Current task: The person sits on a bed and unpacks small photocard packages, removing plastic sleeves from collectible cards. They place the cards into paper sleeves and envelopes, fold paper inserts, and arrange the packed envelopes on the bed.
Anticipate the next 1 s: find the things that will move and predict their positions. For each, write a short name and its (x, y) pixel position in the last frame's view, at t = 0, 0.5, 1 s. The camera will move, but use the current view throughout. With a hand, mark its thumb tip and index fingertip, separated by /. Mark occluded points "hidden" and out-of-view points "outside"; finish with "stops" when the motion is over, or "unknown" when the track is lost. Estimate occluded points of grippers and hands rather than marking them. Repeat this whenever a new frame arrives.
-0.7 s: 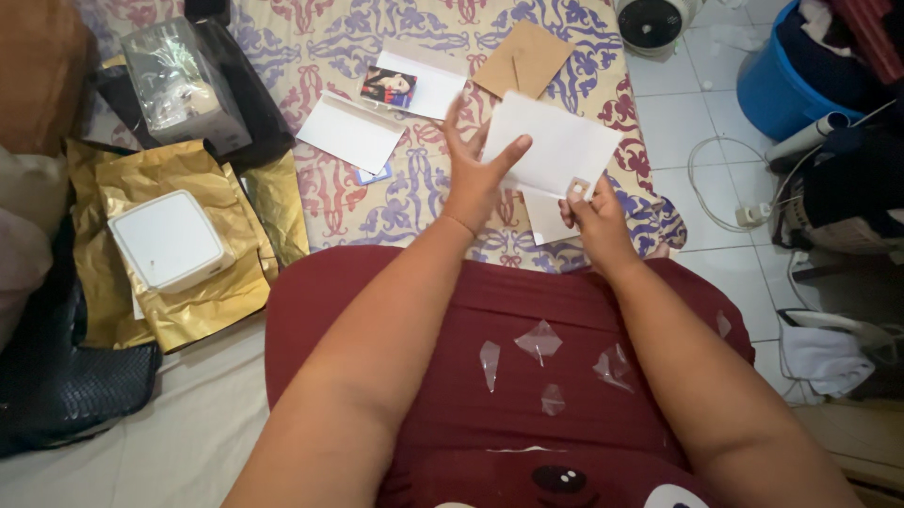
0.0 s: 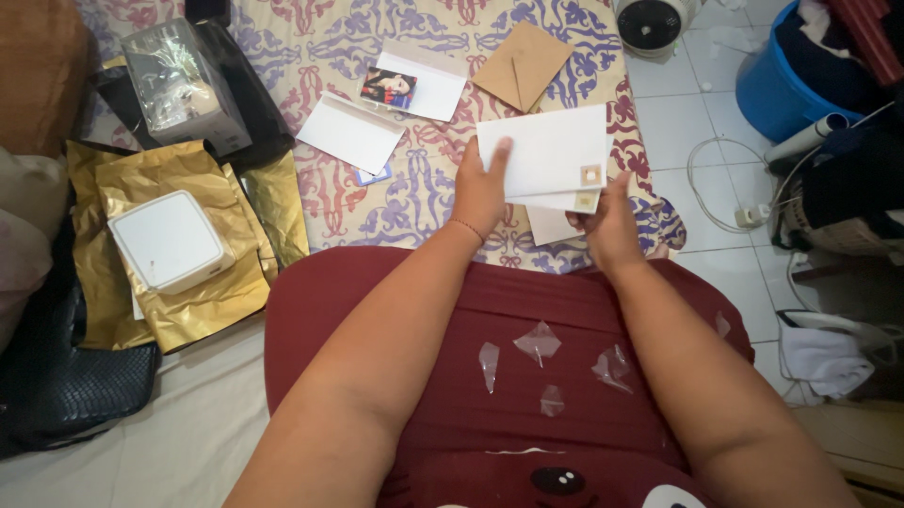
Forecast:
stack of white envelopes with gold stickers: (544, 157) (533, 148) (490, 110)
left hand: (509, 147)/(501, 144) (483, 134)/(483, 139) (434, 119)/(427, 119)
right hand: (617, 173)/(574, 187) (576, 185)/(571, 192) (566, 202)/(585, 195)

